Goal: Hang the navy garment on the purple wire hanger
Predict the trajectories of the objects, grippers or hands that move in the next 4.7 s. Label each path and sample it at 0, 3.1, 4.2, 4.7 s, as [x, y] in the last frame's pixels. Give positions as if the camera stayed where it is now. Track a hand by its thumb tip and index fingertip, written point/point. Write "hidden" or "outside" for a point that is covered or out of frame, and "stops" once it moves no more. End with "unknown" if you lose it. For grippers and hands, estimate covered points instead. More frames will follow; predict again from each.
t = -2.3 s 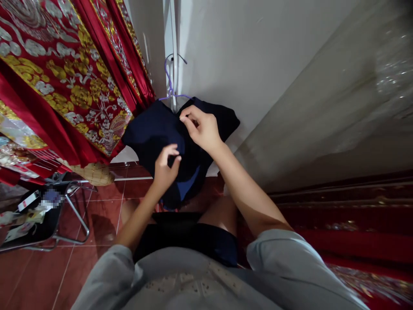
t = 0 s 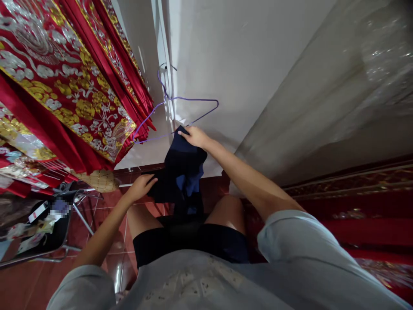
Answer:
navy garment: [181, 171] [175, 156] [167, 157] [186, 150]
purple wire hanger: [170, 105] [187, 97] [177, 106] [177, 106]

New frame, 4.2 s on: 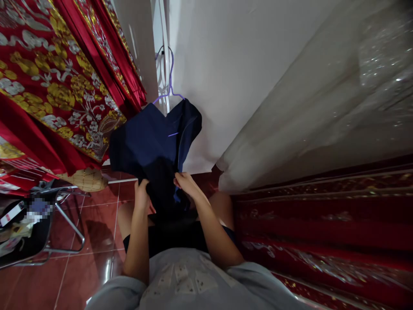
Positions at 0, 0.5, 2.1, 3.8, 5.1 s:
navy garment: [160, 155] [180, 149] [176, 145] [196, 148] [170, 171]
left hand: [144, 177]/[143, 175] [174, 178]/[175, 178] unknown
right hand: [175, 173]/[176, 182] [173, 171]/[174, 184] [167, 155]/[166, 164] [184, 163]/[181, 173] [184, 132]/[187, 136]

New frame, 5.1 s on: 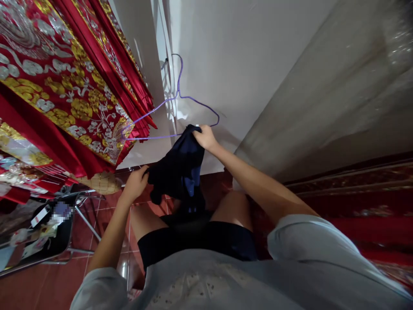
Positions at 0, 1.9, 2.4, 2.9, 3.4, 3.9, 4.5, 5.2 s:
navy garment: [181, 171] [209, 147] [199, 141] [178, 180] [175, 170] [183, 152] [186, 142] [184, 144]
purple wire hanger: [177, 103] [178, 98] [190, 74] [158, 140] [152, 128] [172, 88] [176, 98] [176, 98]
left hand: [148, 173]/[153, 173] [157, 113]/[158, 111] [156, 104]/[147, 91] [165, 142]/[170, 148] [144, 126]/[134, 109] [177, 160]/[180, 144] [183, 172]/[171, 162] [184, 174]/[184, 172]

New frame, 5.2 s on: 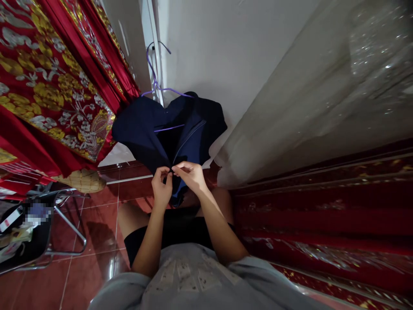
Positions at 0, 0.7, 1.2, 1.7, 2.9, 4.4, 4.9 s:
navy garment: [171, 142] [164, 147] [172, 148] [166, 147] [170, 166] [182, 142] [158, 162]
purple wire hanger: [159, 95] [159, 95] [159, 95] [159, 95] [159, 95] [155, 89] [126, 114]
left hand: [170, 172]/[170, 170] [177, 167]/[176, 162] [177, 113]/[177, 119] [140, 148]/[147, 153] [135, 173]/[134, 181] [129, 116]/[126, 116] [135, 113]/[140, 115]
right hand: [172, 168]/[172, 171] [176, 104]/[184, 109] [176, 124]/[179, 129] [176, 158]/[178, 163] [177, 131]/[184, 133] unknown

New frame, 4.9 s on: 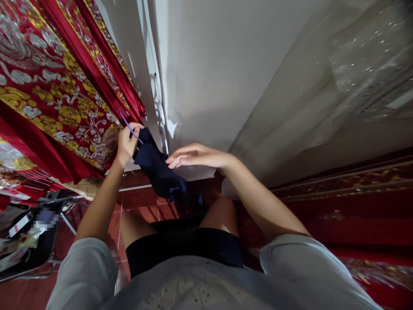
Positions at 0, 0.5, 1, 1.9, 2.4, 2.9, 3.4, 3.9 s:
navy garment: [160, 171] [163, 205] [167, 151] [165, 158] [172, 155] [175, 153] [174, 159] [166, 151]
purple wire hanger: [132, 129] [167, 153] [165, 89] [167, 111] stops
left hand: [140, 127]/[144, 128] [183, 156]/[188, 150] unknown
right hand: [178, 159]/[168, 157] [176, 164]/[177, 145] [187, 121]/[200, 96] [174, 177]/[177, 182] [173, 179]/[175, 186] [174, 135]/[174, 146] [168, 126]/[172, 139] [175, 157]/[176, 164]

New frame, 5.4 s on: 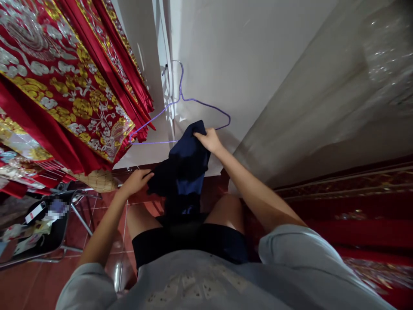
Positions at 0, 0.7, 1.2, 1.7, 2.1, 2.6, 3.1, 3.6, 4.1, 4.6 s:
navy garment: [184, 168] [185, 162] [206, 152] [194, 151] [198, 146] [162, 192] [169, 152] [181, 155] [168, 148] [168, 148]
purple wire hanger: [181, 105] [183, 102] [177, 100] [181, 100] [204, 76] [158, 156] [154, 84] [168, 103] stops
left hand: [153, 172]/[150, 179] [146, 127]/[152, 124] [151, 119]/[155, 121] [142, 121]/[144, 124] [157, 112]/[166, 103] [162, 169]/[164, 167] [121, 134]/[119, 123] [169, 170]/[165, 167] [171, 178]/[163, 168] [170, 178]/[165, 170]
right hand: [192, 133]/[200, 139] [212, 126]/[217, 116] unknown

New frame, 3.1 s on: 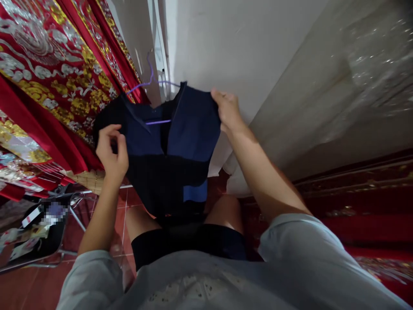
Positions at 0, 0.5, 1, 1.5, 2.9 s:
navy garment: [168, 153] [179, 157] [167, 149] [167, 149] [171, 149]
purple wire hanger: [154, 88] [166, 106] stops
left hand: [121, 136]/[120, 125] [168, 171]/[164, 169] [170, 179]/[162, 169] [169, 179]/[165, 171] [183, 176]/[185, 177]
right hand: [211, 86]/[206, 101] [226, 116]/[223, 122] [171, 175]/[172, 177] [175, 176]/[175, 182] [178, 106]/[177, 118]

